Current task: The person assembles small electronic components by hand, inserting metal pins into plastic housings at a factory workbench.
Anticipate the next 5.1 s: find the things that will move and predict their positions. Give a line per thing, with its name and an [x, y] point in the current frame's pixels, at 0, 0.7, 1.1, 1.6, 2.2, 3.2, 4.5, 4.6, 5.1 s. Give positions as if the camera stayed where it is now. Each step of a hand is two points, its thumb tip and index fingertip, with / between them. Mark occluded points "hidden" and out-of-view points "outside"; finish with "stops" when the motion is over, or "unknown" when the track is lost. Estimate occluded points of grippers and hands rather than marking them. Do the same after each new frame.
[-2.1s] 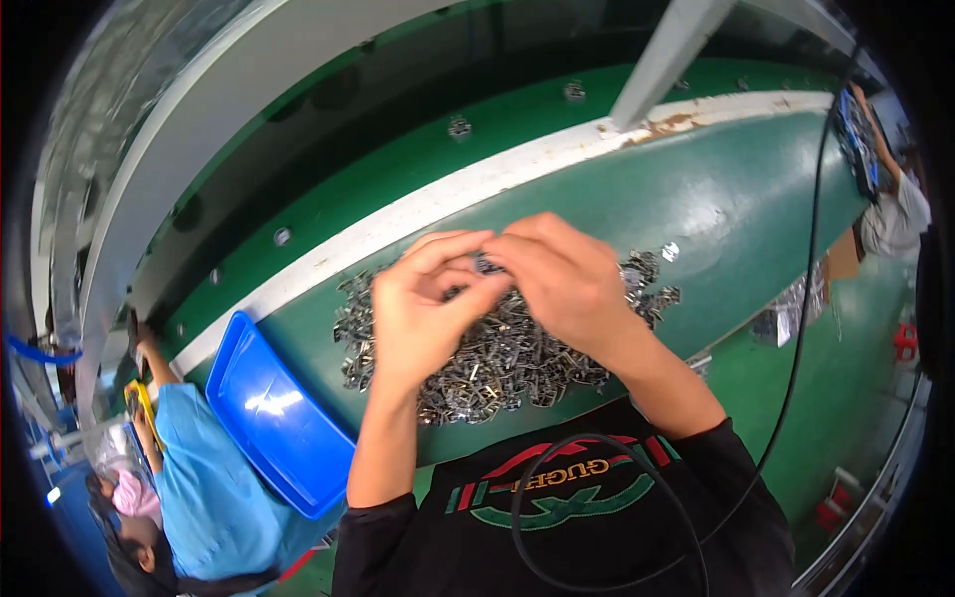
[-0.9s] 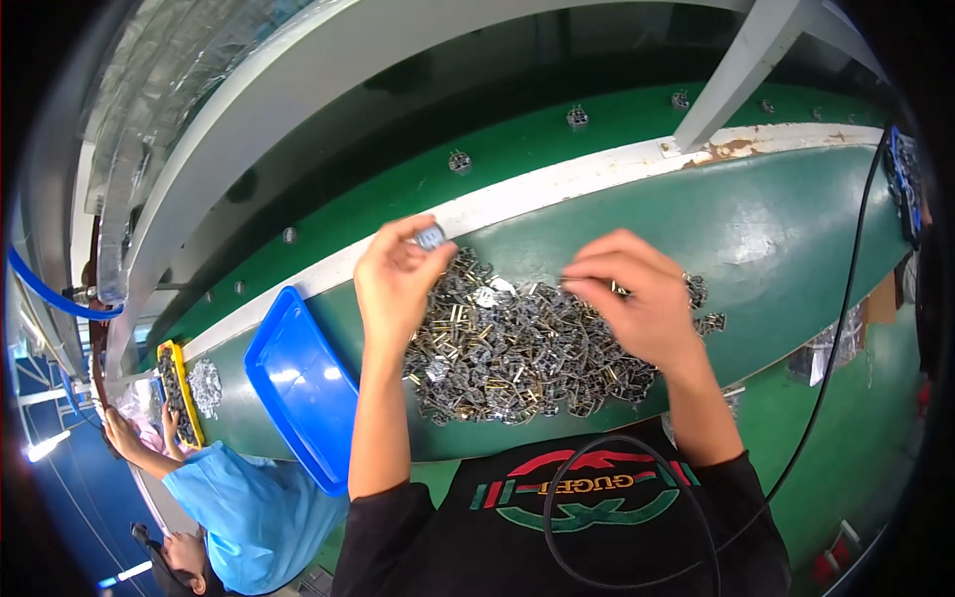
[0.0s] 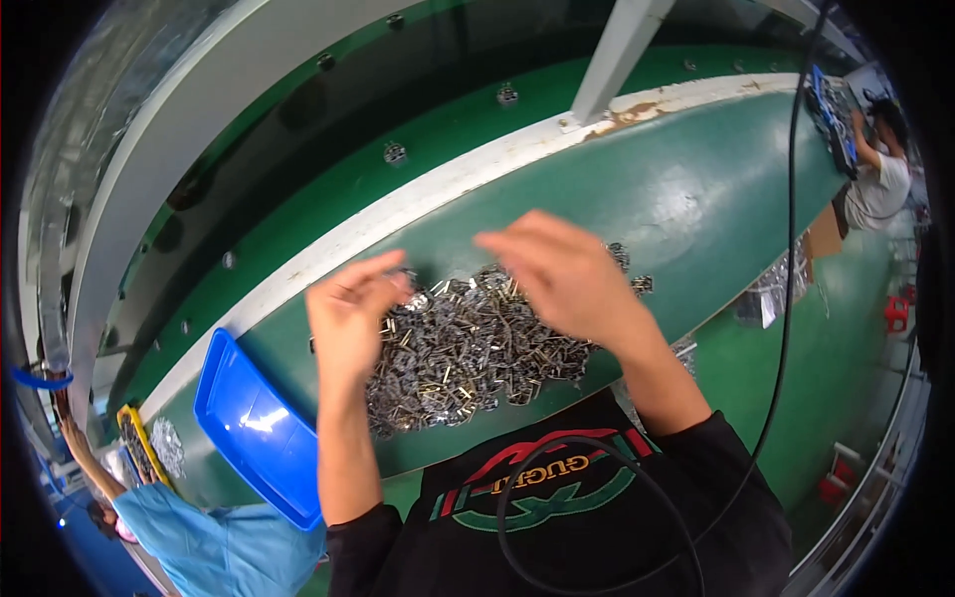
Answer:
gray round plastic housing: hidden hidden [258, 230] [310, 196] [450, 271] hidden hidden hidden hidden
gray round plastic housing: hidden hidden hidden hidden hidden [328, 194] [453, 278] [449, 283] [447, 300]
metal pin insert: hidden hidden hidden [502, 258] [460, 267] hidden hidden hidden hidden
metal pin insert: hidden [660, 258] [649, 252] [649, 252] [649, 252] [650, 242] [468, 270] [466, 274] [450, 298]
left hand: [397, 283]/[398, 255] [276, 237]/[264, 222] [262, 241]/[251, 236] [322, 203]/[305, 183] [472, 284]/[450, 249] [315, 187]/[301, 184] [438, 283]/[436, 245] [440, 299]/[433, 258] [478, 317]/[444, 271]
right hand: [513, 264]/[489, 245] [682, 269]/[667, 242] [665, 240]/[652, 229] [508, 269]/[501, 252] [470, 265]/[467, 251] [657, 250]/[656, 234] [478, 260]/[475, 245] [479, 264]/[475, 252] [468, 295]/[469, 282]

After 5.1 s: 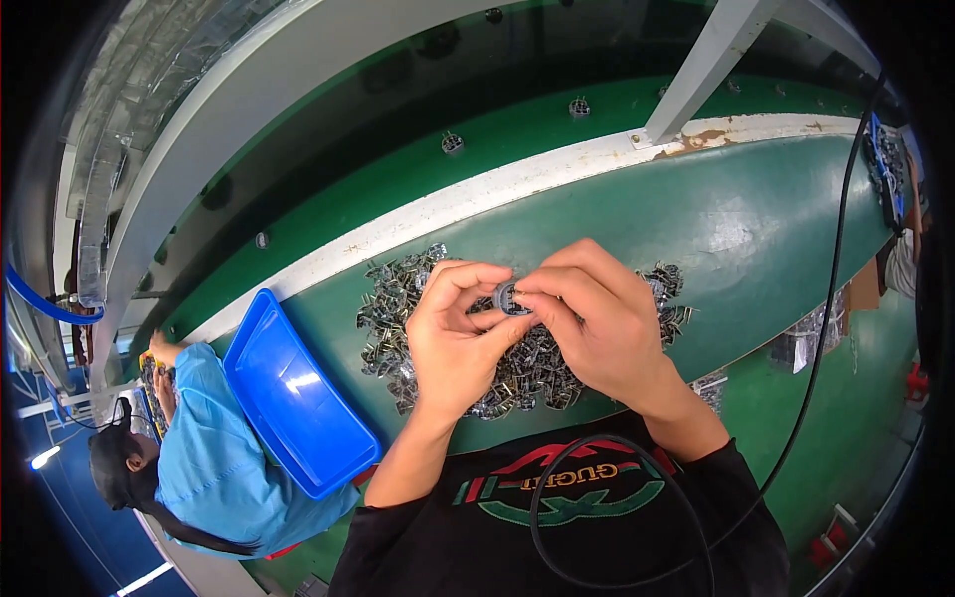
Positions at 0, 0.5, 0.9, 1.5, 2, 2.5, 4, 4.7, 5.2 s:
gray round plastic housing: [506, 297] [503, 288] [518, 280] [524, 291] [441, 191] hidden hidden hidden hidden
gray round plastic housing: hidden hidden hidden hidden hidden hidden [493, 295] [419, 233] hidden
metal pin insert: [518, 297] [515, 285] [533, 277] [541, 289] hidden hidden hidden hidden hidden
metal pin insert: hidden hidden hidden hidden hidden [686, 309] [506, 292] hidden hidden
left hand: [533, 318]/[508, 269] [510, 307]/[494, 261] [527, 304]/[511, 255] [528, 317]/[513, 269] [443, 197]/[436, 183] [359, 177]/[341, 165] [472, 306]/[472, 271] [415, 241]/[409, 224] [327, 182]/[319, 177]
right hand: [529, 295]/[533, 283] [522, 288]/[522, 271] [534, 275]/[543, 261] [545, 281]/[551, 271] [685, 255]/[676, 232] [694, 321]/[692, 306] [518, 290]/[520, 273] [606, 277]/[587, 249] [683, 297]/[687, 276]

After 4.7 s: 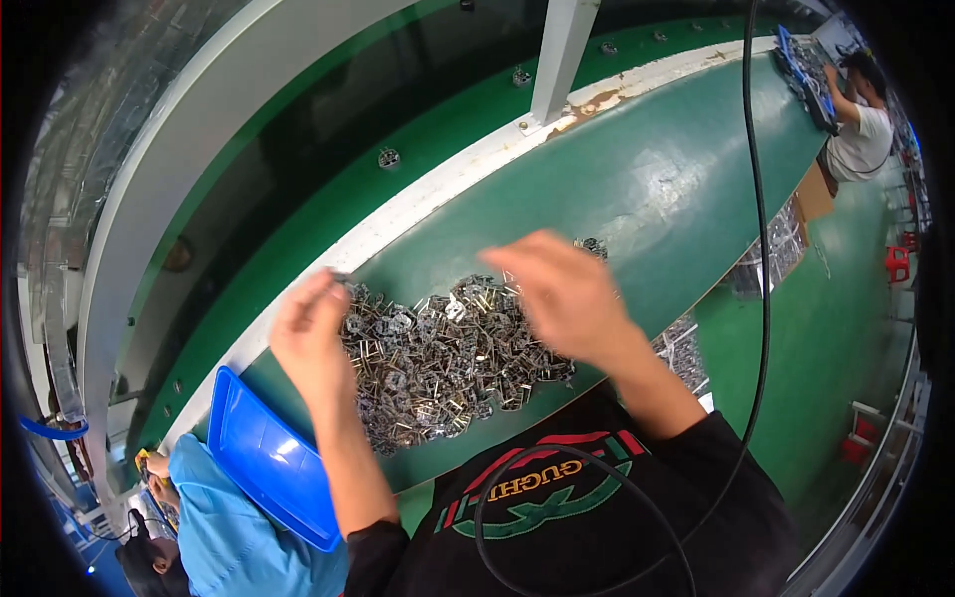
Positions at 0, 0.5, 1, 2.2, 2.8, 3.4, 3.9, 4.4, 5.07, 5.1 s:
gray round plastic housing: hidden hidden [255, 257] [415, 305] [279, 257] hidden hidden hidden hidden hidden
gray round plastic housing: hidden hidden hidden hidden hidden [222, 283] [337, 295] [401, 322] [411, 331] [413, 331]
metal pin insert: hidden [615, 252] [646, 232] [419, 300] hidden hidden hidden hidden hidden hidden
metal pin insert: hidden hidden hidden hidden hidden [616, 250] [503, 281] [397, 312] [408, 323] [409, 323]
left hand: [336, 287]/[328, 272] [256, 247]/[248, 244] [259, 264]/[245, 250] [410, 315]/[398, 273] [277, 258]/[269, 250] [229, 284]/[218, 269] [354, 309]/[322, 276] [410, 336]/[387, 296] [436, 350]/[396, 319] [437, 351]/[397, 320]
right hand: [523, 274]/[493, 253] [621, 268]/[619, 246] [658, 235]/[645, 214] [430, 291]/[429, 280] [618, 251]/[589, 234] [620, 248]/[619, 231] [522, 281]/[498, 260] [407, 308]/[381, 293] [423, 315]/[410, 304] [423, 317]/[408, 305]

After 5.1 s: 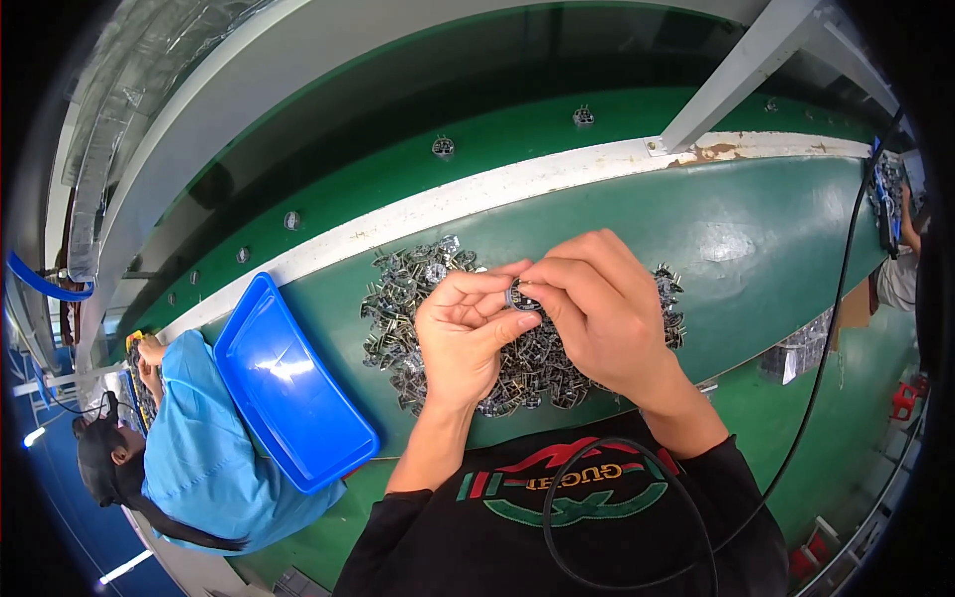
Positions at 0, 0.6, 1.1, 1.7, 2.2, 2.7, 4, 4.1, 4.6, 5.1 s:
gray round plastic housing: [519, 296] [362, 177] hidden hidden hidden hidden hidden hidden hidden hidden
gray round plastic housing: hidden hidden [322, 202] [493, 237] [537, 265] [481, 220] hidden hidden hidden hidden
gray round plastic housing: hidden hidden hidden hidden hidden hidden [336, 200] [359, 192] [521, 253] [555, 294]
metal pin insert: hidden hidden [688, 279] [540, 254] [544, 261] hidden hidden hidden hidden hidden
metal pin insert: hidden hidden hidden hidden hidden hidden [687, 242] [670, 243] [561, 261] [560, 257]
left hand: [530, 323]/[503, 280] [359, 178]/[352, 165] [329, 197]/[318, 187] [460, 218]/[481, 215] [508, 255]/[529, 243] [476, 227]/[474, 201] [354, 197]/[342, 192] [367, 194]/[355, 182] [527, 266]/[516, 216] [544, 255]/[547, 254]
right hand: [537, 285]/[535, 269] [689, 268]/[691, 260] [692, 285]/[697, 279] [549, 260]/[548, 242] [556, 263]/[561, 253] [603, 265]/[593, 237] [693, 234]/[695, 227] [676, 238]/[679, 230] [570, 261]/[571, 242] [567, 255]/[574, 239]

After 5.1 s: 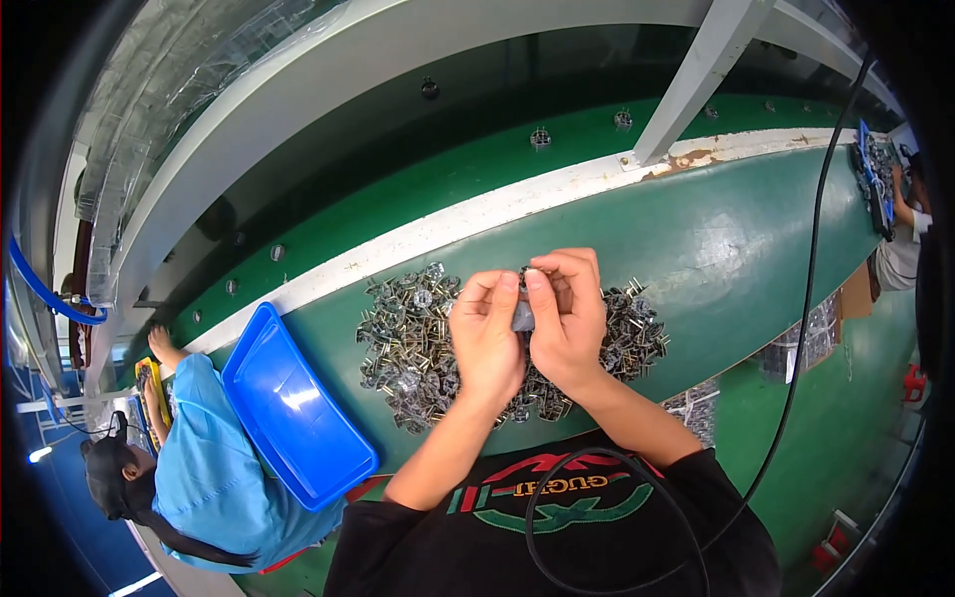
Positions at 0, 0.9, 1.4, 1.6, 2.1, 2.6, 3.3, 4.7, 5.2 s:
gray round plastic housing: [522, 313] [525, 294] [527, 293] [517, 288] [429, 159] hidden hidden hidden hidden
gray round plastic housing: hidden hidden hidden hidden hidden hidden [438, 270] [400, 157] hidden
metal pin insert: [524, 279] [542, 295] [537, 291] hidden hidden hidden hidden hidden hidden
metal pin insert: hidden hidden hidden hidden hidden [631, 295] [575, 301] hidden hidden
metal pin insert: hidden hidden hidden hidden hidden hidden hidden [629, 311] [673, 281]
left hand: [510, 278]/[514, 277] [495, 301]/[512, 263] [499, 297]/[511, 265] [499, 297]/[504, 261] [434, 158]/[428, 144] [363, 140]/[345, 142] [451, 283]/[437, 248] [401, 156]/[398, 149] [461, 50]/[452, 34]
right hand: [530, 277]/[535, 260] [554, 292]/[560, 277] [546, 288]/[555, 275] [539, 291]/[544, 274] [642, 266]/[645, 260] [641, 301]/[640, 288] [581, 312]/[584, 297] [645, 316]/[653, 302] [679, 281]/[682, 277]

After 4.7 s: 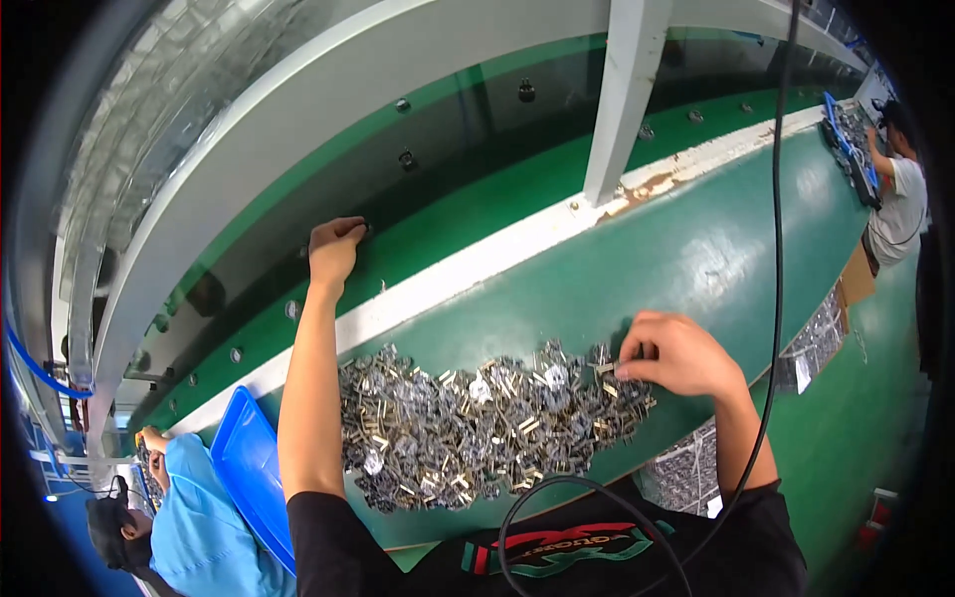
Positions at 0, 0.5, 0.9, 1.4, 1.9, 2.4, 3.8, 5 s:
gray round plastic housing: hidden hidden hidden [422, 361] [441, 380] [431, 384] hidden hidden
metal pin insert: [607, 369] [653, 328] [658, 308] [467, 369] [443, 377] [439, 375] hidden hidden
metal pin insert: hidden hidden hidden hidden hidden hidden [675, 289] [494, 346]
left hand: [362, 229]/[360, 221] [417, 111]/[406, 95] [406, 155]/[394, 134] [445, 371]/[418, 339] [424, 384]/[430, 349] [448, 408]/[417, 363] [339, 198]/[336, 196] [415, 325]/[433, 298]
right hand: [626, 372]/[633, 354] [660, 326]/[663, 322] [657, 308]/[645, 284] [478, 374]/[467, 352] [454, 376]/[442, 365] [449, 368]/[445, 360] [691, 297]/[681, 281] [499, 351]/[492, 331]

